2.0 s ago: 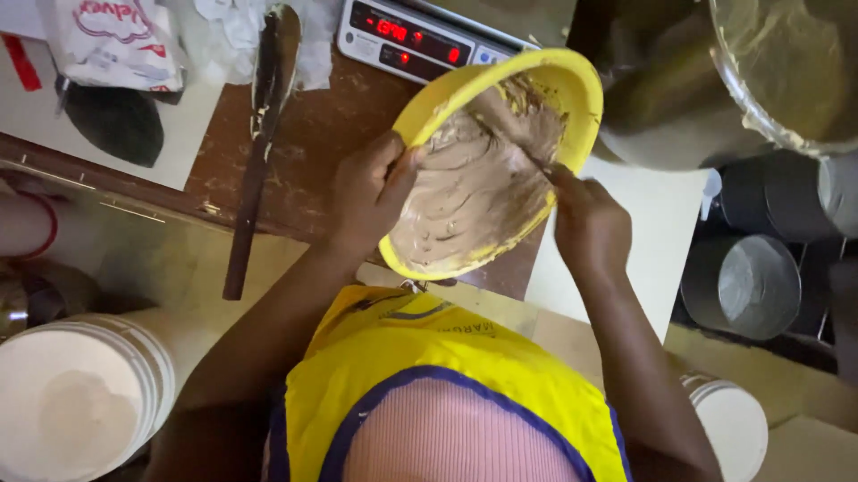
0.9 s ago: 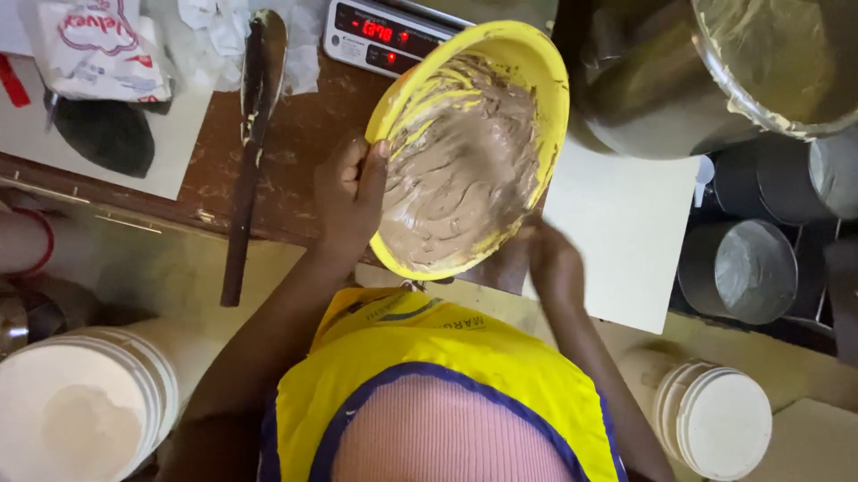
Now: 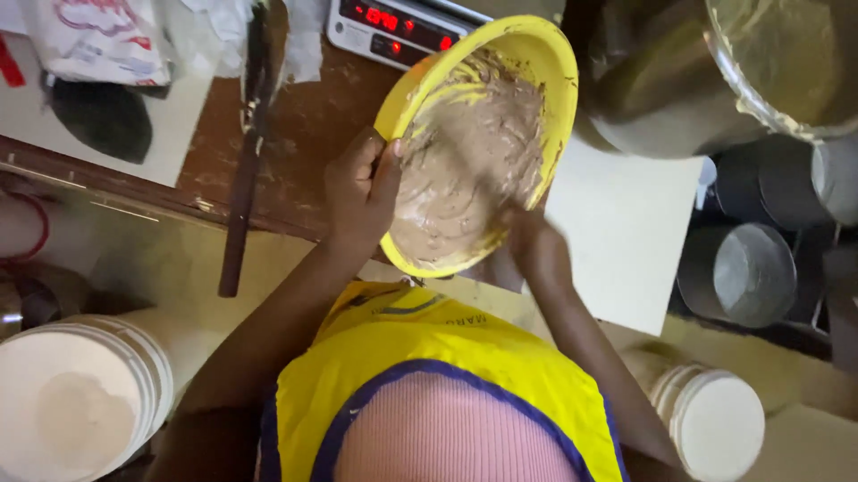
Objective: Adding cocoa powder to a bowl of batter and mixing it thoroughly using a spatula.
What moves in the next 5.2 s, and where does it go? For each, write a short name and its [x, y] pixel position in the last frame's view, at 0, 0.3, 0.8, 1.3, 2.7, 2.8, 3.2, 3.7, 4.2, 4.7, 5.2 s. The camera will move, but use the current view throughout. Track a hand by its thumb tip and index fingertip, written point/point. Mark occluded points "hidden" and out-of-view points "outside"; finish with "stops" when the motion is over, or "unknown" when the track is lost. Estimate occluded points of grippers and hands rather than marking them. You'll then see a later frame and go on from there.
yellow mixing bowl: [475, 145] [473, 142] [454, 135] [449, 132] [447, 132] [455, 137] [455, 131] [458, 136] [459, 143] [483, 144] [486, 149]
small dark wooden spoon: [499, 198] [577, 131] [521, 183] [531, 163] [509, 207] [537, 124] [489, 233] [490, 274] [467, 247] [525, 157] [479, 209]
left hand: [392, 141]/[386, 171] [392, 120]/[386, 153] [379, 126]/[379, 160] [377, 130]/[380, 163] [371, 125]/[375, 155] [375, 128]/[378, 157] [380, 129]/[385, 156] [373, 141]/[376, 161] [373, 151]/[378, 175] [389, 135]/[387, 159] [390, 127]/[387, 152]
right hand: [514, 222]/[512, 203] [608, 175]/[598, 151] [551, 210]/[535, 194] [555, 197]/[546, 182] [551, 216]/[538, 202] [563, 162]/[559, 155] [509, 243]/[496, 230] [520, 284]/[510, 269] [498, 266]/[486, 249] [545, 189]/[530, 162] [531, 240]/[519, 213]

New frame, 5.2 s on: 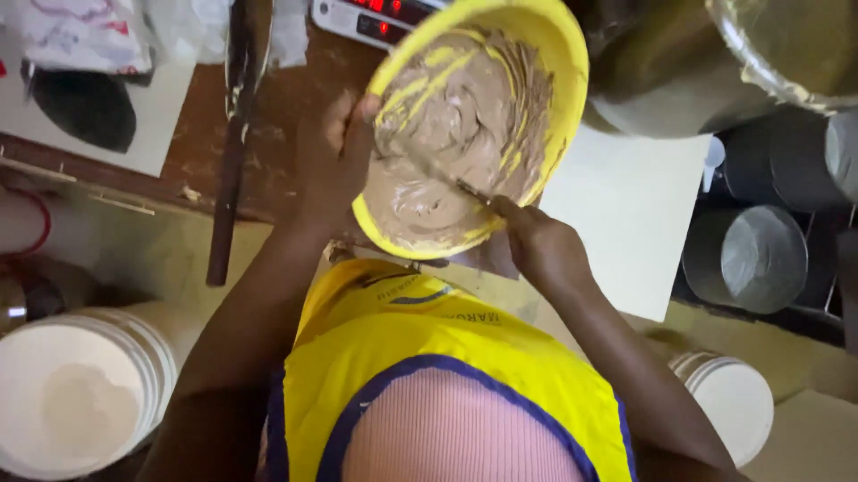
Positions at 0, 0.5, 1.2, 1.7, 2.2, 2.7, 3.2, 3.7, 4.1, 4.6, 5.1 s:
yellow mixing bowl: [469, 123] [453, 122] [456, 97] [466, 119] [452, 121] [447, 117] [451, 123] [454, 108] [473, 119] [474, 115] [479, 109]
small dark wooden spoon: [469, 190] [527, 264] [518, 178] [561, 140] [552, 184] [526, 218] [502, 237] [459, 214] [495, 150] [498, 189] [555, 172]
left hand: [366, 102]/[365, 130] [363, 112]/[356, 149] [377, 100]/[381, 127] [382, 108]/[382, 134] [364, 104]/[364, 126] [361, 113]/[365, 139] [362, 107]/[359, 129] [364, 80]/[359, 108] [384, 77]/[370, 105] [400, 57]/[369, 84] [407, 54]/[380, 88]
right hand: [523, 221]/[511, 193] [561, 286]/[545, 273] [533, 211]/[529, 198] [564, 197]/[565, 176] [564, 239]/[563, 218] [528, 256]/[530, 238] [501, 257]/[503, 241] [492, 245]/[480, 225] [521, 170]/[508, 150] [549, 199]/[516, 170] [571, 195]/[566, 189]

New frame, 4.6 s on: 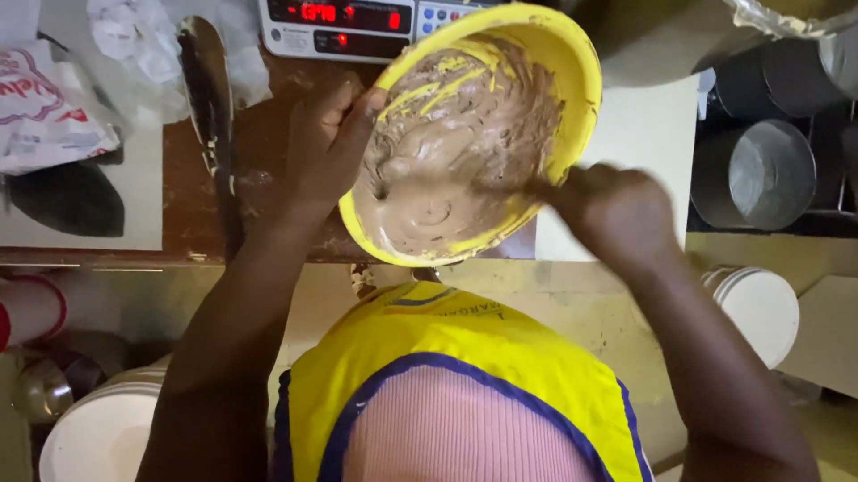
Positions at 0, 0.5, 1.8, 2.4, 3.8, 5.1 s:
yellow mixing bowl: [469, 135] [475, 131] [447, 137] [446, 120] [425, 149] [448, 158]
small dark wooden spoon: [503, 189] [555, 153] [543, 147] [533, 219] [528, 221] [420, 227]
pink silicone spatula: hidden hidden hidden hidden outside [601, 189]
left hand: [382, 97]/[355, 129] [389, 96]/[369, 134] [364, 132]/[362, 162] [356, 124]/[356, 156] [329, 217]/[323, 194] [419, 273]/[420, 284]
right hand: [558, 191]/[520, 171] [577, 176]/[570, 171] [574, 199]/[567, 175] [563, 256]/[552, 227] outside [626, 239]/[606, 232]

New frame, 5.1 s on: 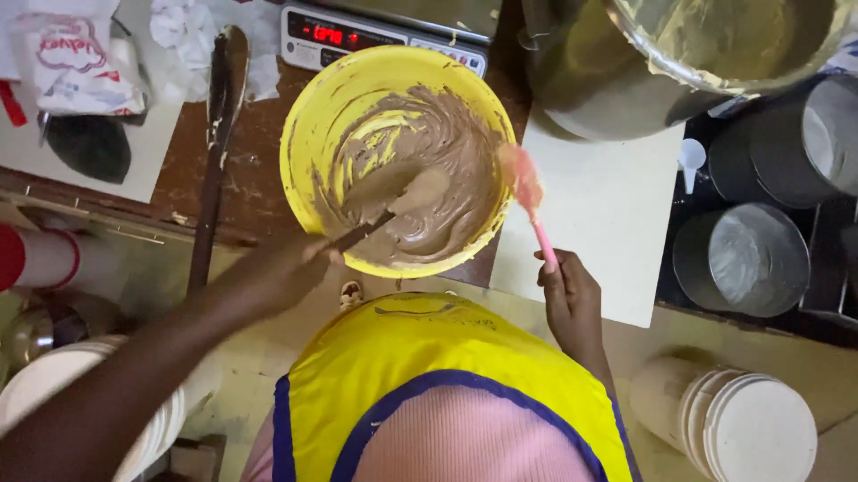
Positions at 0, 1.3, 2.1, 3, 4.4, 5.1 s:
small dark wooden spoon: [371, 226] [406, 238] [403, 237] [400, 232] [408, 233] [393, 239]
pink silicone spatula: [534, 214] [494, 246] [519, 228] [547, 227] [515, 209] [473, 239]
left hand: [337, 247]/[339, 261] [353, 293]/[368, 292] [361, 294]/[372, 267] [354, 285]/[377, 273] [367, 301]/[377, 265] [360, 275]/[391, 282]
right hand: [551, 264]/[537, 258] [529, 275]/[527, 263] [543, 275]/[543, 257] [569, 263]/[564, 251] [527, 254]/[528, 237] [515, 270]/[513, 248]

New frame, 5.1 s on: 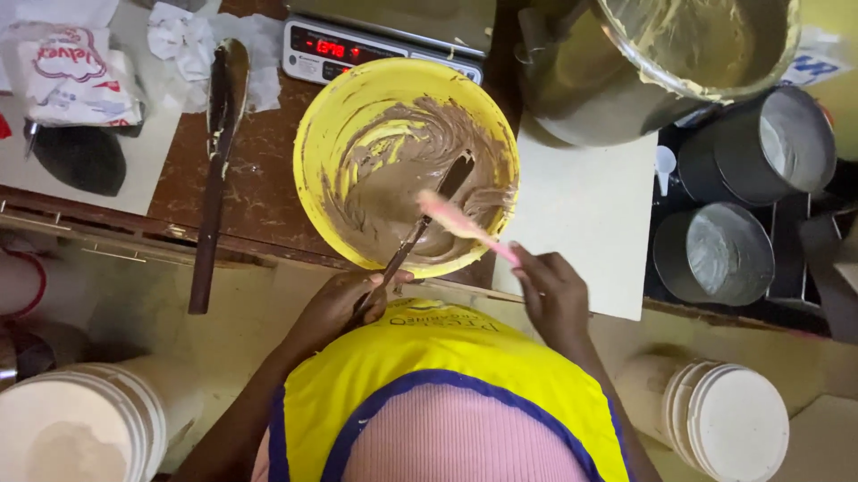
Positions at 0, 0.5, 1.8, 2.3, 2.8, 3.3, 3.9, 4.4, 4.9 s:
yellow mixing bowl: [406, 167] [406, 167] [406, 167] [406, 167] [406, 167] [406, 167] [404, 166] [439, 178] [449, 169]
small dark wooden spoon: [412, 238] [390, 221] [417, 217] [429, 228] [380, 187] [172, 133] [181, 120] stops
pink silicone spatula: [483, 238] [570, 212] [517, 185] [567, 214] [524, 213] [547, 231] [530, 246] [531, 202] [404, 192]
left hand: [382, 274]/[409, 281] [367, 266]/[392, 288] [392, 287]/[398, 278] [401, 293]/[408, 278] [365, 263]/[364, 249] [177, 167]/[172, 175] [292, 163]/[311, 170] [347, 149]/[358, 131] [354, 127]/[367, 109]
right hand: [525, 266]/[522, 245] [585, 240]/[581, 236] [539, 230]/[538, 215] [590, 251]/[588, 237] [554, 238]/[543, 234] [571, 264]/[551, 264] [531, 292]/[522, 282] [554, 215]/[552, 215] [446, 217]/[434, 210]

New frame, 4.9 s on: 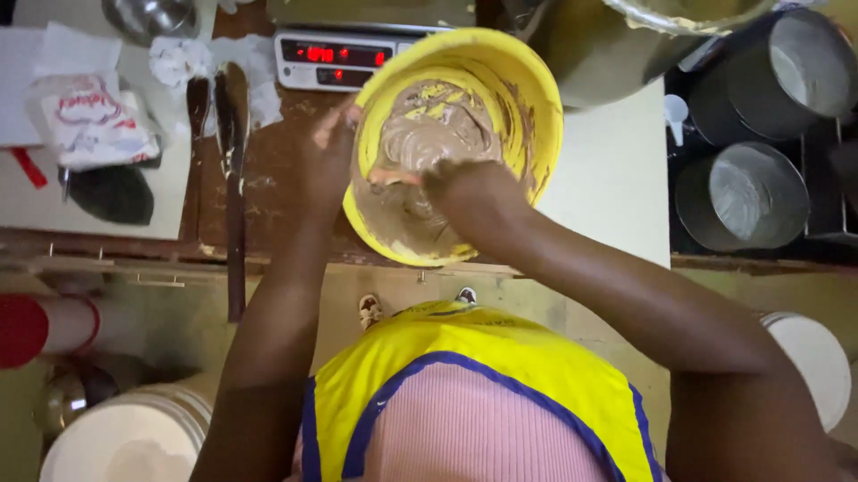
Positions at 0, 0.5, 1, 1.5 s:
yellow mixing bowl: [453, 147] [448, 142] [451, 139] [422, 135]
pink silicone spatula: [413, 178] [430, 171] [454, 217] [560, 205]
left hand: [356, 121]/[366, 102] [347, 113]/[359, 104] [351, 116]/[353, 104] [333, 125]/[328, 109]
right hand: [457, 196]/[444, 191] [481, 194]/[453, 180] [510, 228]/[485, 203] [594, 236]/[587, 219]

